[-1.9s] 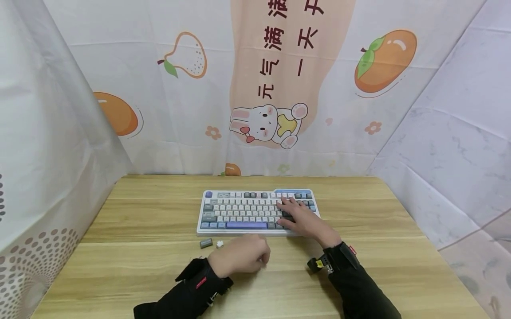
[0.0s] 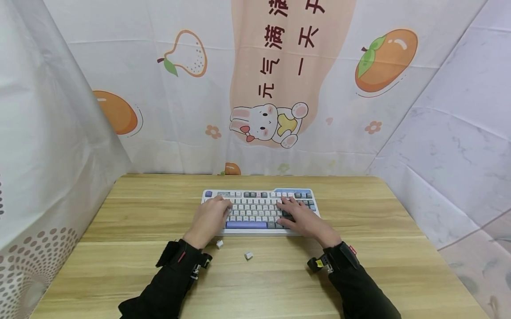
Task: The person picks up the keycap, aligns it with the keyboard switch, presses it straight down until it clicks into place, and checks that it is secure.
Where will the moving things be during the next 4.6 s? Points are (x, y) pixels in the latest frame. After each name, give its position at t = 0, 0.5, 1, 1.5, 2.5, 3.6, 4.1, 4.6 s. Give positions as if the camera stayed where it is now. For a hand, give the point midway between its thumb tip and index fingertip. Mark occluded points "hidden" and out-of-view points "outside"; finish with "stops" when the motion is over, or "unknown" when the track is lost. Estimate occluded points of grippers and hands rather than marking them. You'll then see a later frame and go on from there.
small white keycap: hidden hidden (217, 189) (224, 192) (228, 193) hidden hidden hidden
left hand: (234, 210) (230, 206) (227, 193) (231, 193) (233, 195) (233, 192) (235, 194) (235, 201)

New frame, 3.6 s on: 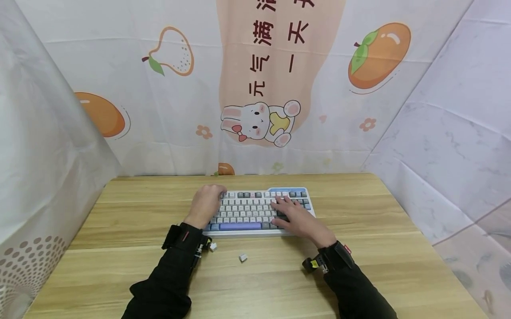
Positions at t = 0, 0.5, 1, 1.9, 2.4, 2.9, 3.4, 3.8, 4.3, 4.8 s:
left hand: (225, 194) (227, 196) (227, 203) (228, 205) (230, 202) (230, 203) (229, 207) (226, 215) (221, 227) (223, 249)

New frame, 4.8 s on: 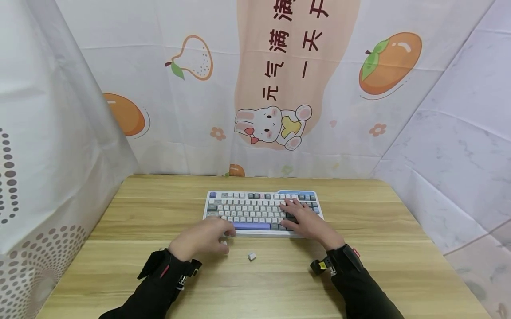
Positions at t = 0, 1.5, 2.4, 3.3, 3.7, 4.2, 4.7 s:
small white keycap: (224, 243) (225, 244) (229, 238) (229, 228) (229, 225) (227, 221) (222, 207)
left hand: (235, 246) (229, 247) (236, 240) (238, 230) (239, 229) (237, 225) (237, 212)

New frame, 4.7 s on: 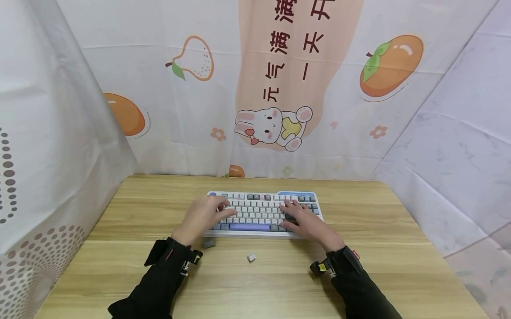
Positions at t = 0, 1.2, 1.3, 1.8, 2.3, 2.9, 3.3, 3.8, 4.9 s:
small white keycap: (221, 208) (220, 194) (221, 194) (224, 195) hidden hidden hidden hidden hidden
left hand: (236, 213) (231, 196) (231, 196) (230, 196) (229, 198) (228, 196) (229, 196) (230, 196) (233, 199)

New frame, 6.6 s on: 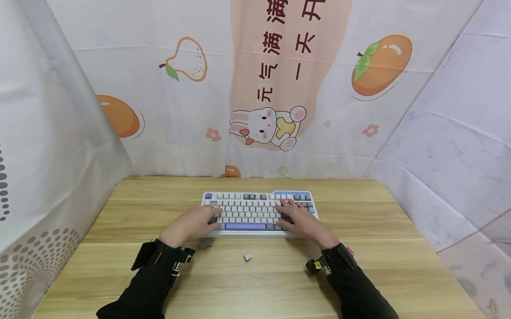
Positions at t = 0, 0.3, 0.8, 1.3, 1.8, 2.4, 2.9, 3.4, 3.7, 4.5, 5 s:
wide gray keycap: (205, 244) (205, 244) (205, 244) (205, 244) (207, 244) (208, 245) (208, 245) (209, 245) (209, 245) (206, 226) (204, 199)
left hand: (226, 218) (220, 223) (215, 239) (213, 244) (213, 246) (212, 250) (211, 251) (212, 250) (213, 249) (215, 232) (214, 202)

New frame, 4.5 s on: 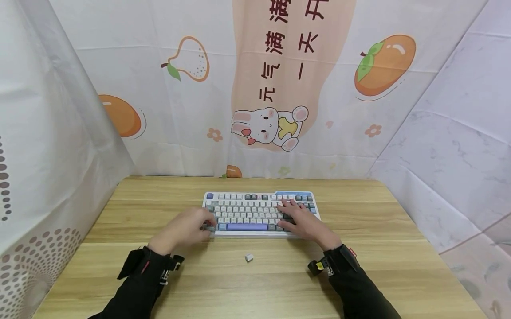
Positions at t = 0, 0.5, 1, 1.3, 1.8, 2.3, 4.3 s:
wide gray keycap: (208, 227) (206, 200) (207, 207) (209, 207) (209, 206) (209, 208) hidden
left hand: (216, 233) (216, 202) (216, 211) (215, 212) (216, 213) stops

